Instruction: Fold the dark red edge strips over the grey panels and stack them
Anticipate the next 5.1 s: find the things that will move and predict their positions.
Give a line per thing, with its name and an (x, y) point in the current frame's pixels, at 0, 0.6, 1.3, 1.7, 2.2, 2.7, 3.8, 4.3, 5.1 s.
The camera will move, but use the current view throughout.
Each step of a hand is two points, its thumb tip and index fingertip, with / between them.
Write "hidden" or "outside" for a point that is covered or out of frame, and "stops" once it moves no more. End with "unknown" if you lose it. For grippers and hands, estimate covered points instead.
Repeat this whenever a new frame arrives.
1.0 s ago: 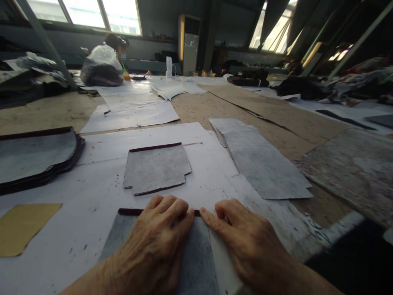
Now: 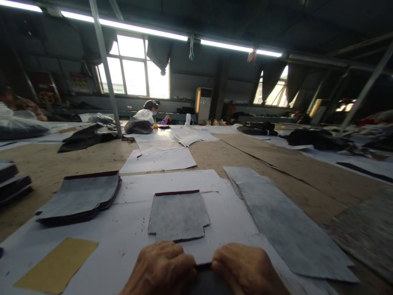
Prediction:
grey panel with dark red edge: (200, 284) (185, 241) (181, 219) (185, 219) (192, 219) (192, 219) (192, 219) (192, 219) (172, 208)
grey panel with dark red edge: (287, 225) (287, 225) (287, 225) (287, 225) (287, 225) (278, 213) (329, 229) outside outside
left hand: (189, 264)/(184, 278) (162, 203)/(158, 214) (159, 192)/(161, 195) unknown
right hand: (220, 259)/(222, 280) (204, 199)/(210, 208) (194, 189)/(197, 190) (204, 194)/(205, 189) (299, 269)/(294, 255) (306, 237)/(307, 255) (380, 258)/(365, 251) unknown

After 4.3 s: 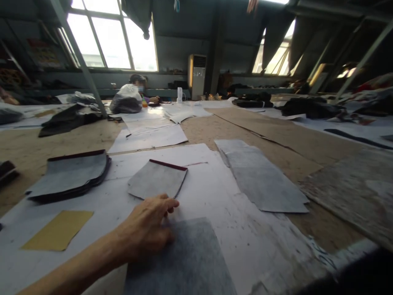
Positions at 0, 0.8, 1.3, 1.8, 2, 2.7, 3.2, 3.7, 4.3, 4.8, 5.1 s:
grey panel with dark red edge: (158, 180) (161, 178) (162, 172) stops
grey panel with dark red edge: (181, 262) (173, 240) (173, 240) (173, 240) (178, 254) (175, 265) (171, 269) (165, 271) (153, 274) (151, 273) (149, 270)
left hand: (169, 231)/(181, 208) (153, 190)/(147, 176) (152, 186)/(146, 176) (157, 198)/(156, 184) (162, 233)/(169, 217) (152, 236)/(175, 232) (153, 243)/(175, 236) (150, 239)/(172, 231) (135, 242)/(156, 230) (135, 245)/(149, 242) (120, 242)/(141, 234)

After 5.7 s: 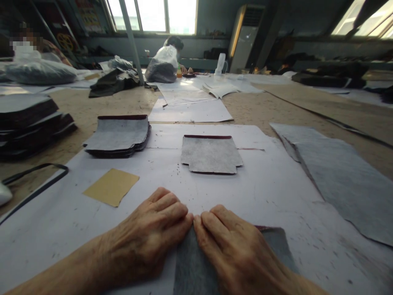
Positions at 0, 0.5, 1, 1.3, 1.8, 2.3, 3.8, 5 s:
grey panel with dark red edge: (215, 270) (211, 264) (232, 275) (241, 274) (267, 278) (271, 280) (270, 285) (212, 159)
left hand: (175, 226)/(190, 231) (159, 247)/(190, 245) (160, 240)/(184, 244) (197, 231)/(211, 218) (261, 230)/(284, 236) (265, 243)/(285, 236) (278, 236)/(277, 244) (194, 131)/(189, 135)
right hand: (213, 239)/(197, 236) (211, 236)/(186, 220) (261, 232)/(233, 216) (333, 274)/(304, 250) (339, 281)/(294, 245) (328, 275)/(285, 240) (289, 234)/(287, 248) (232, 132)/(233, 136)

